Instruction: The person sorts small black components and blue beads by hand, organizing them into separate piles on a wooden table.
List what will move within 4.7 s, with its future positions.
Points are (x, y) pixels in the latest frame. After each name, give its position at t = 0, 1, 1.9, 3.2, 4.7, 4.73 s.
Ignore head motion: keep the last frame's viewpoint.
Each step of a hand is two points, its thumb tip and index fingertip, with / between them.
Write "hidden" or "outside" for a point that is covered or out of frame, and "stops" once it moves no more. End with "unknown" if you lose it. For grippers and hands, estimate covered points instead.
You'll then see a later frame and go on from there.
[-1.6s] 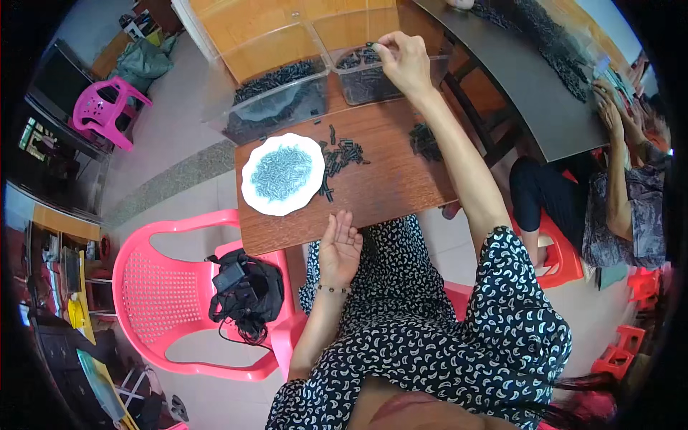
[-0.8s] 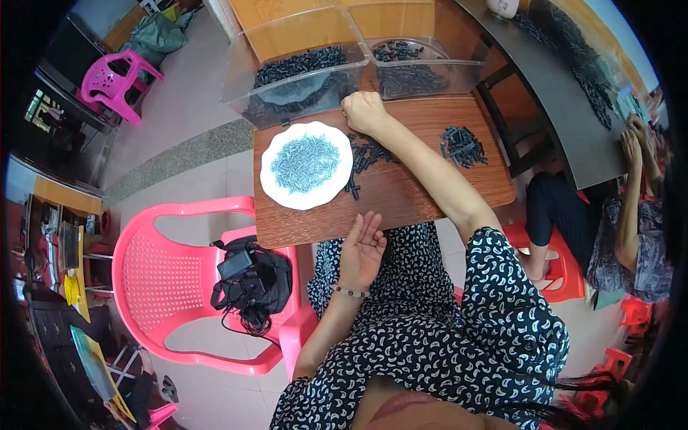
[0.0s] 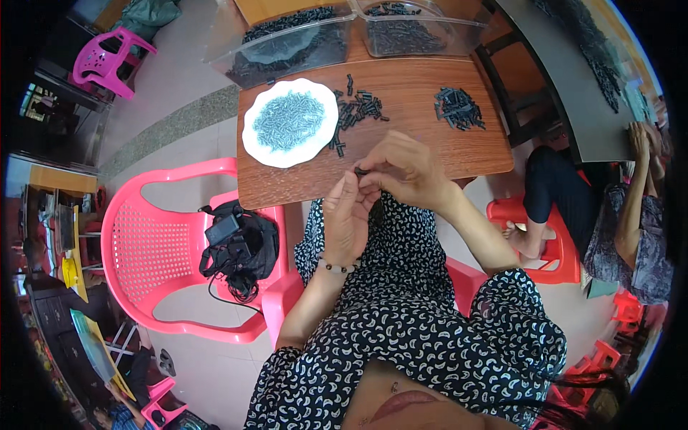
small black plastic sleeve: (360, 172) (326, 181) (321, 175) (344, 180) (346, 188) (345, 188)
left hand: (345, 175)/(362, 161) (314, 182)/(325, 180) (307, 176)/(320, 171) (331, 180)/(348, 181) (335, 187)/(351, 184) (335, 187)/(351, 184)
right hand: (370, 181)/(369, 166) (304, 124)/(301, 117) (308, 114)/(303, 112) (356, 184)/(354, 172) (387, 118)/(388, 111) (388, 119)/(388, 112)

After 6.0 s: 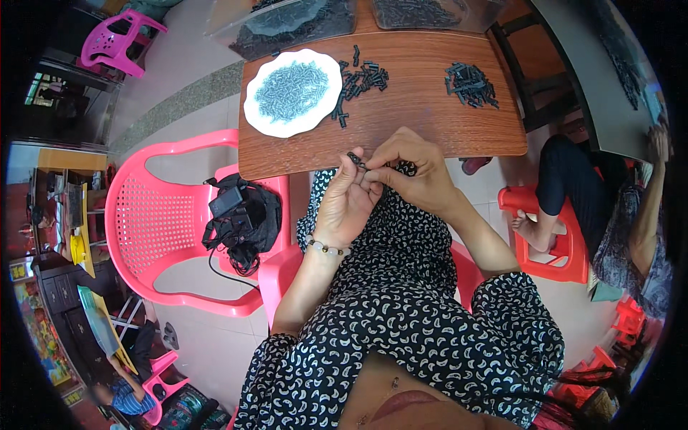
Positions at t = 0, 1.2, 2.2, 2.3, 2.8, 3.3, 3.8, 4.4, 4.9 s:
small black plastic sleeve: (354, 158) (355, 162) (351, 162) (352, 162) (350, 169) (350, 173) stops
small black plastic plug: (363, 166) (361, 167) (361, 168) (360, 168) (359, 174) (359, 178) stops
left hand: (339, 159)/(356, 151) (343, 163)/(358, 155) (338, 164)/(354, 157) (338, 164)/(354, 158) (344, 170)/(356, 162) (344, 176)/(354, 169) (336, 170)/(352, 163) (343, 175)/(357, 168) (343, 179)/(359, 173)
right hand: (373, 176)/(374, 164) (369, 173)/(366, 166) (369, 173)/(367, 167) (368, 174)/(368, 168) (366, 182)/(367, 174) (364, 186)/(366, 180) (367, 185)/(370, 177) (365, 185)/(368, 179) (364, 189)/(369, 178)

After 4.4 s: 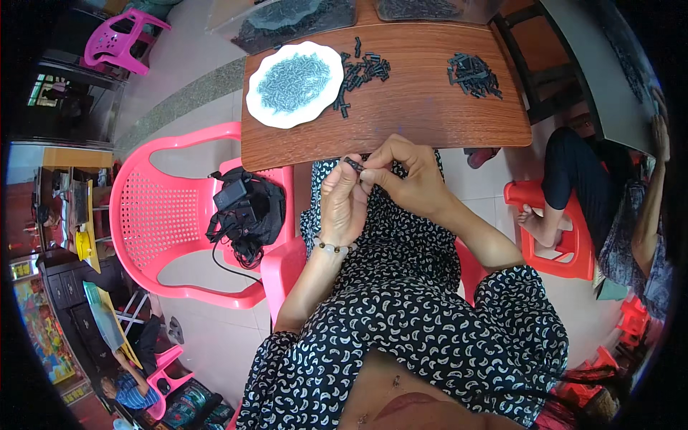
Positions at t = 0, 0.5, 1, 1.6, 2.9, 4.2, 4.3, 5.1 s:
small black plastic sleeve: (351, 162) (351, 164) (365, 167) (366, 169) hidden hidden hidden hidden
left hand: (345, 164)/(359, 158) (344, 168)/(361, 162) (354, 170)/(372, 164) (356, 172)/(371, 167) (331, 139)/(348, 124) (337, 147)/(352, 141) (337, 147)/(351, 141) (331, 141)/(347, 134)
right hand: (367, 175)/(370, 169) (365, 179)/(370, 167) (373, 190)/(356, 160) (368, 179)/(355, 160) (393, 73)/(399, 64) (356, 119)/(371, 114) (355, 119)/(371, 114) (351, 147)/(352, 139)

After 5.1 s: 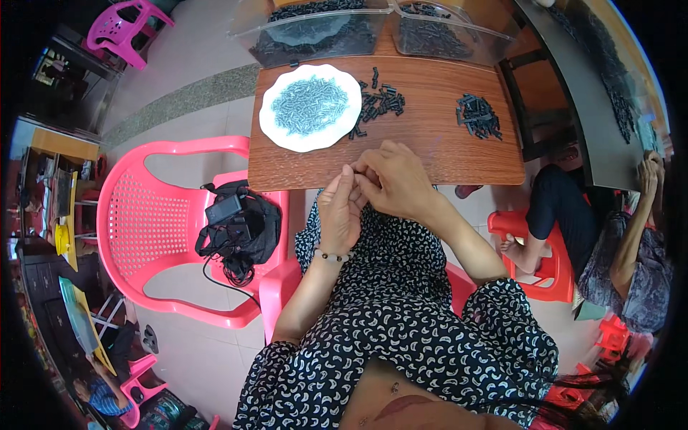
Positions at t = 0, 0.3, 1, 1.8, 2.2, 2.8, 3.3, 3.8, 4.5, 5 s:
small black plastic sleeve: hidden (338, 168) (328, 167) (344, 169) (343, 168) (352, 172) (355, 175) (346, 176) (360, 176) (365, 179)
left hand: (346, 170)/(361, 164) (329, 170)/(342, 161) (320, 169)/(331, 159) (337, 176)/(347, 163) (332, 168)/(349, 161) (339, 172)/(356, 168) (346, 175)/(357, 171) (335, 177)/(348, 172) (351, 177)/(365, 169) (356, 181)/(367, 174)
right hand: (365, 177)/(367, 170) (346, 157)/(346, 149) (324, 115)/(320, 112) (348, 161)/(343, 159) (355, 173)/(351, 166) (373, 169)/(368, 161) (396, 137)/(397, 132) (368, 135)/(368, 127) (377, 191)/(379, 178) (380, 199)/(383, 187)

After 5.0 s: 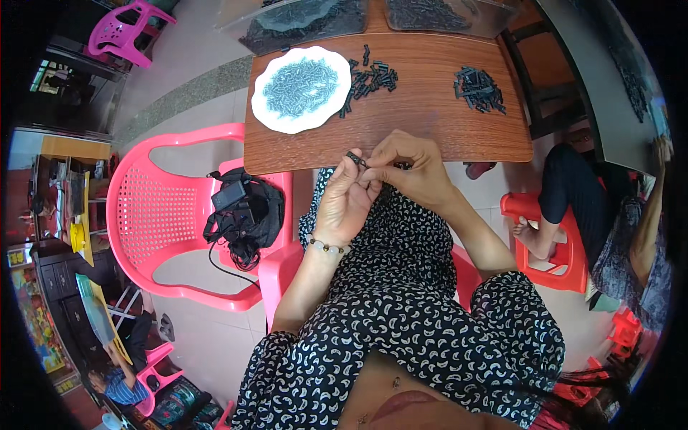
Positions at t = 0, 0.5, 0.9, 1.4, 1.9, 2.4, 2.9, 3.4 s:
small black plastic sleeve: (354, 157) (354, 160) (350, 164) (357, 173) (367, 181) (363, 166) (353, 144) (356, 136)
small black plastic plug: (363, 163) (363, 166) (359, 170) (364, 179) (372, 185) (370, 170) hidden hidden
left hand: (345, 160)/(357, 152) (347, 163)/(357, 154) (348, 169)/(355, 160) (349, 176)/(360, 171) (358, 184)/(368, 176) (355, 167)/(368, 156) (344, 153)/(354, 140) (346, 141)/(365, 129)
right hand: (370, 176)/(372, 164) (367, 178)/(369, 169) (363, 180)/(370, 173) (366, 183)/(359, 158) (369, 197)/(357, 175) (369, 188)/(354, 144) (363, 157)/(369, 146) (361, 155)/(365, 135)

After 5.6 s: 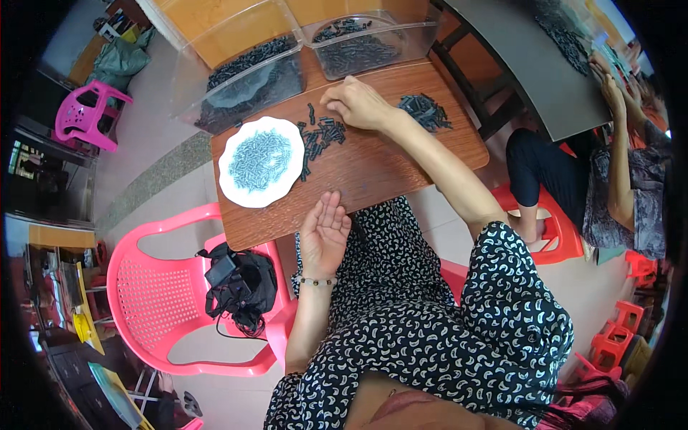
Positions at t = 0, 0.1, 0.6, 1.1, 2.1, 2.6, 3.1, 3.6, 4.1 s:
small black plastic sleeve: (312, 118) (312, 118) (314, 121) (310, 194) hidden hidden (299, 219) (304, 222) (304, 220)
tiny metal spring: hidden hidden hidden hidden hidden (265, 158) (300, 210) (303, 215) hidden
left hand: (315, 206)/(325, 195) (317, 207)/(327, 196) (320, 209)/(331, 200) (310, 202)/(320, 187) (297, 214)/(305, 202) (285, 214)/(293, 201) (295, 223)/(302, 207) (299, 225)/(306, 207) (297, 224)/(303, 212)
right hand: (330, 102)/(327, 99) (324, 107)/(319, 103) (317, 112)/(315, 110) (326, 192)/(320, 184) (273, 155)/(271, 152) (268, 153)/(267, 154) (308, 207)/(303, 201) (311, 211)/(307, 202) (320, 222)/(314, 216)

